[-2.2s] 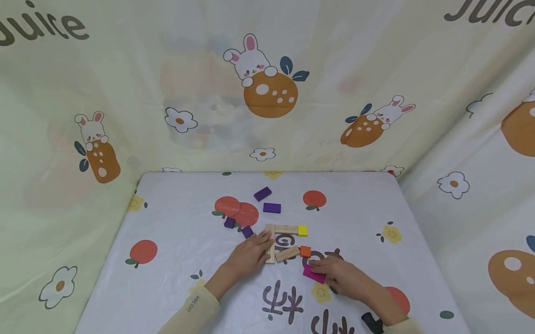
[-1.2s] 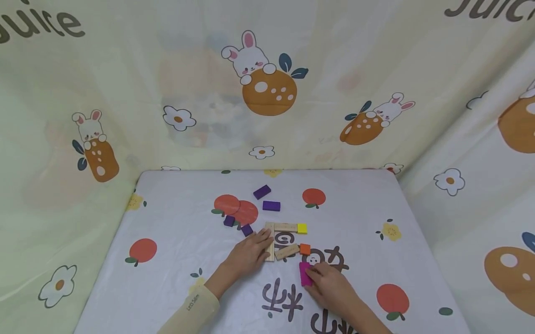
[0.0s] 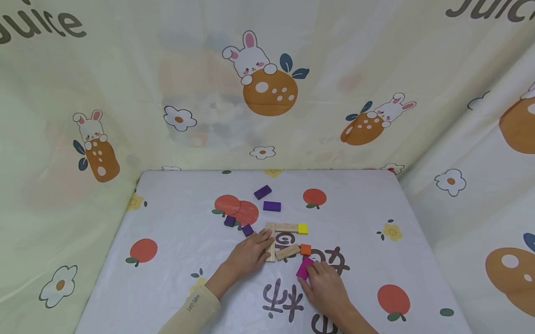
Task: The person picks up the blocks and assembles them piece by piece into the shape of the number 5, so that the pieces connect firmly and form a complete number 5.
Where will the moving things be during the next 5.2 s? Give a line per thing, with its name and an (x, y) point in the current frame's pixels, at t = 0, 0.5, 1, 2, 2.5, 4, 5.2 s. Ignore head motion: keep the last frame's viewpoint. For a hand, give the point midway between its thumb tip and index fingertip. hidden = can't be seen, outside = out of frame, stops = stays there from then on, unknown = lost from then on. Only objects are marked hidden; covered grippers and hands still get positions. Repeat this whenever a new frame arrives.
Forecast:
right hand: (311, 271) (310, 270) (310, 266) (315, 254) stops

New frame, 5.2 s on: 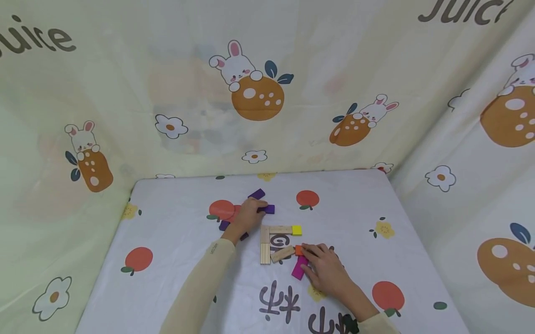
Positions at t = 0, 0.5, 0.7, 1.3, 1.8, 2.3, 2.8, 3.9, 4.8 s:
purple rectangular block: (267, 209) (265, 208) (265, 208) (268, 211) (276, 251) (284, 290) (284, 293) (286, 289) (288, 285)
left hand: (276, 207) (274, 206) (274, 206) (277, 211) (286, 251) (294, 287) (295, 289) (291, 286) (294, 284)

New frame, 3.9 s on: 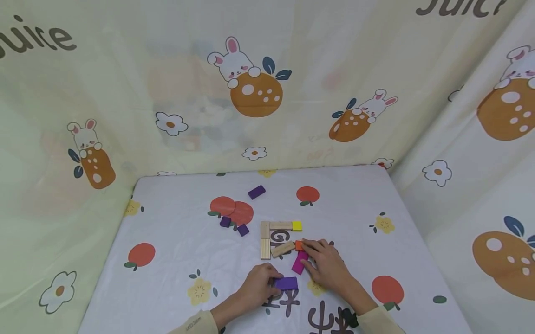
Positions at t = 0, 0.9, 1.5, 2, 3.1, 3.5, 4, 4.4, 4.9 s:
left hand: (291, 281) (294, 279) (295, 279) (296, 281) (269, 211) (265, 201) (261, 195) stops

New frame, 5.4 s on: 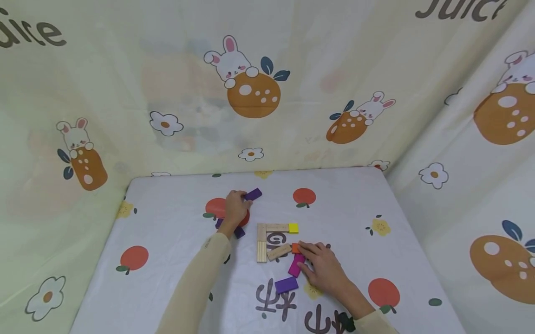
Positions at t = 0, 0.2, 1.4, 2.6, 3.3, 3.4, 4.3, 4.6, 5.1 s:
purple rectangular block: (252, 195) (252, 198) (261, 241) (263, 289) stops
left hand: (258, 195) (258, 199) (264, 241) (266, 284) (270, 283) (270, 282) (271, 286) (272, 283) (262, 244)

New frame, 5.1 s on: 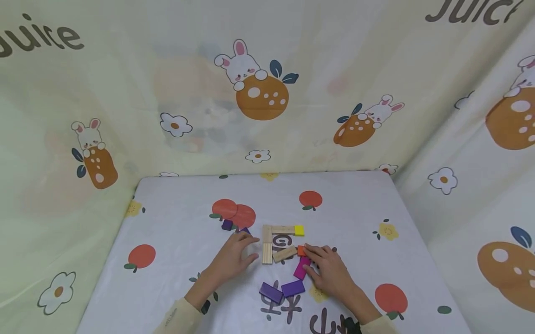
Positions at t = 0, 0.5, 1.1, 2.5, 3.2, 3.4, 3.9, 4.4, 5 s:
small purple cube: (245, 231) (245, 231) (245, 233) (249, 270) (252, 273) (253, 274) (255, 277) stops
left hand: (268, 246) (257, 228) (256, 229) (261, 269) (261, 270) (262, 271) (265, 273) (267, 274) (259, 253)

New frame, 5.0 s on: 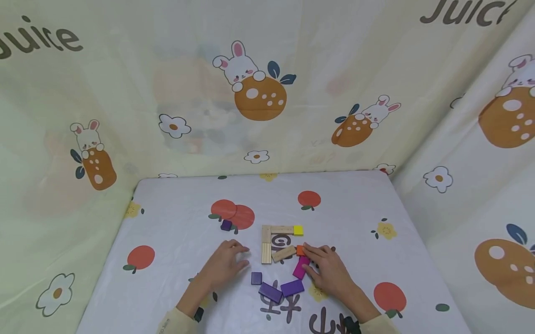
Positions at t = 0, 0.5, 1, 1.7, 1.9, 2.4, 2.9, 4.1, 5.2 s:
small purple cube: (226, 225) (226, 225) (227, 225) (236, 248) (241, 254) (248, 266) stops
left hand: (258, 253) (237, 219) (236, 225) (246, 245) (251, 252) (258, 261) (263, 263) (260, 259) (259, 265)

